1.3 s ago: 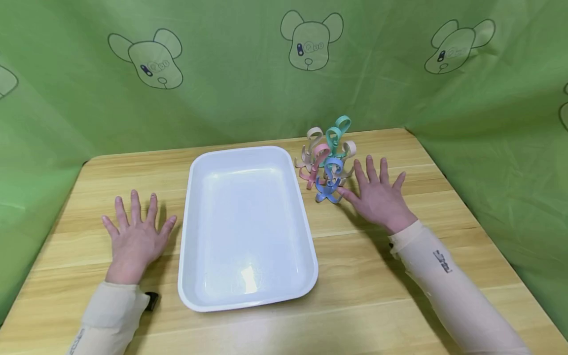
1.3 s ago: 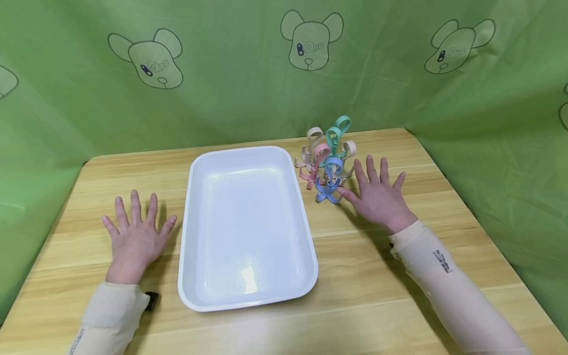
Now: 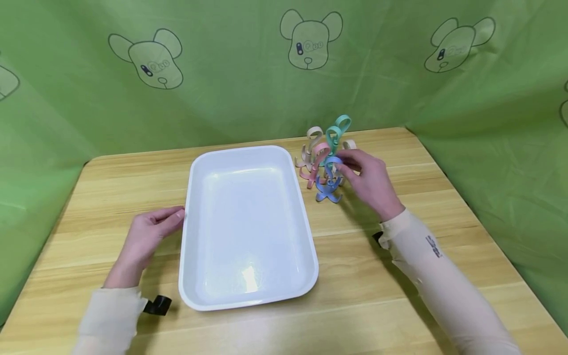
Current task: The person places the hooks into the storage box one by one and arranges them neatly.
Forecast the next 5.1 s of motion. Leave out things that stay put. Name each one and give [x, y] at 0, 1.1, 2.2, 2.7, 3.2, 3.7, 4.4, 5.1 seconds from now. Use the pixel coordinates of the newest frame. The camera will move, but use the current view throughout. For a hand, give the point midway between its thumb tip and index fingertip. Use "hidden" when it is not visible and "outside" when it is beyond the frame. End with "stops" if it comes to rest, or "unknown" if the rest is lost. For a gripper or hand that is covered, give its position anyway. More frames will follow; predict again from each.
blue plastic claw hook: [330, 180] [330, 177] [307, 162] [286, 160] [264, 162] [249, 165] [231, 175] [228, 178]
right hand: [349, 161] [347, 156] [321, 137] [296, 135] [274, 139] [256, 144] [237, 154] [235, 157]

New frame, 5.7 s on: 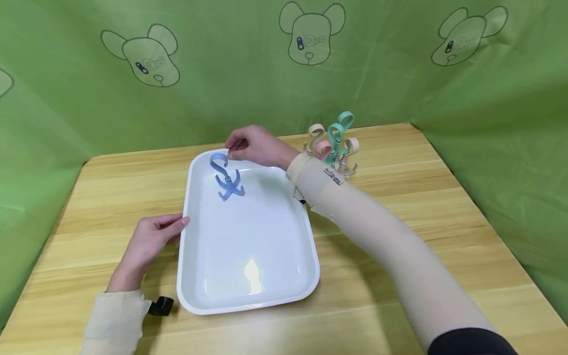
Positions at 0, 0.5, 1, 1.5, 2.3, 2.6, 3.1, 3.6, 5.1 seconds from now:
pink plastic claw hook: [322, 152] [322, 152] [322, 152] [322, 152] [322, 152] [317, 165] [316, 165] [316, 165] [310, 154]
right hand: [242, 155] [263, 147] [292, 139] [318, 135] [331, 144] [333, 146] [331, 148] [332, 147] [324, 131]

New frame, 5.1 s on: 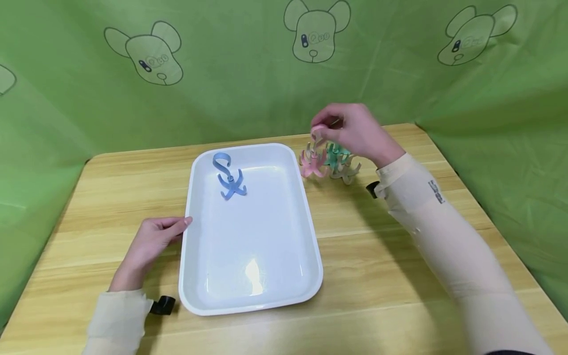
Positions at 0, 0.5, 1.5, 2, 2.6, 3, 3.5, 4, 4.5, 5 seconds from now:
pink plastic claw hook: [314, 154] [304, 152] [272, 165] [264, 172] stops
right hand: [328, 131] [314, 128] [278, 144] [272, 153] [273, 155] [274, 156] [283, 148] [309, 135] [340, 127] [363, 127]

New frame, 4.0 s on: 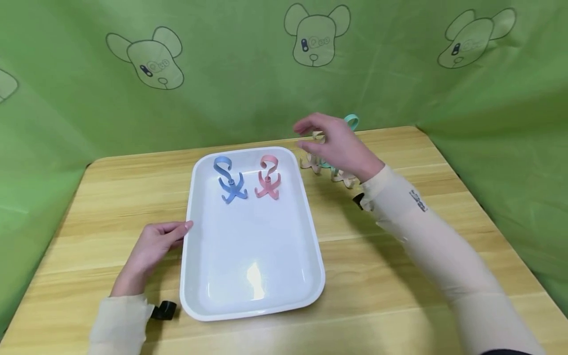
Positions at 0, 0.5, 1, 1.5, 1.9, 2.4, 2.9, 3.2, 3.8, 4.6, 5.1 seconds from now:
beige plastic claw hook: [348, 177] [348, 177] [348, 177] [348, 177] [347, 166] [347, 167] [351, 165] [353, 164] [358, 162] [347, 169] [337, 170]
right hand: [310, 138] [341, 130] [364, 130] [371, 139] [371, 143] [371, 147] [375, 145] [376, 143] [380, 137] [365, 143] [354, 144]

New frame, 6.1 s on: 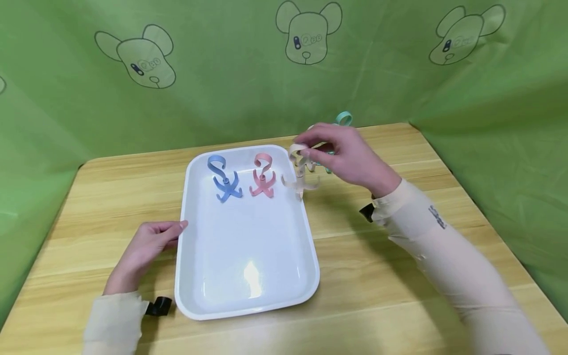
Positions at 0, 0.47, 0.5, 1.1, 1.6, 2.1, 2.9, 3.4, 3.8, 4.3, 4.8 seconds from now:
beige plastic claw hook: [300, 172] [280, 177] [279, 177] [257, 188] [243, 193] [234, 201] [226, 210] stops
right hand: [312, 149] [290, 153] [289, 154] [263, 166] [247, 173] [239, 183] [233, 193] [235, 193] [241, 184] [268, 169] [299, 146]

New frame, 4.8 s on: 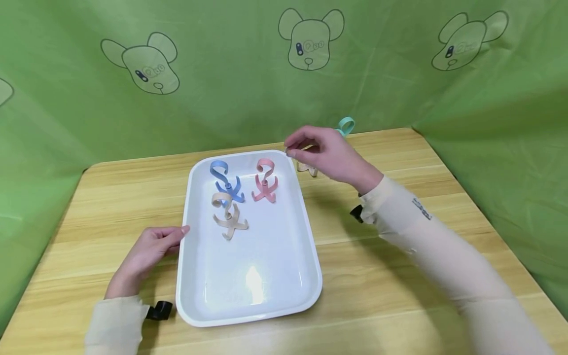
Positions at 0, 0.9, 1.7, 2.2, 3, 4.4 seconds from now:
right hand: [301, 151] [347, 130] [354, 134] [354, 136] [355, 135] [360, 130]

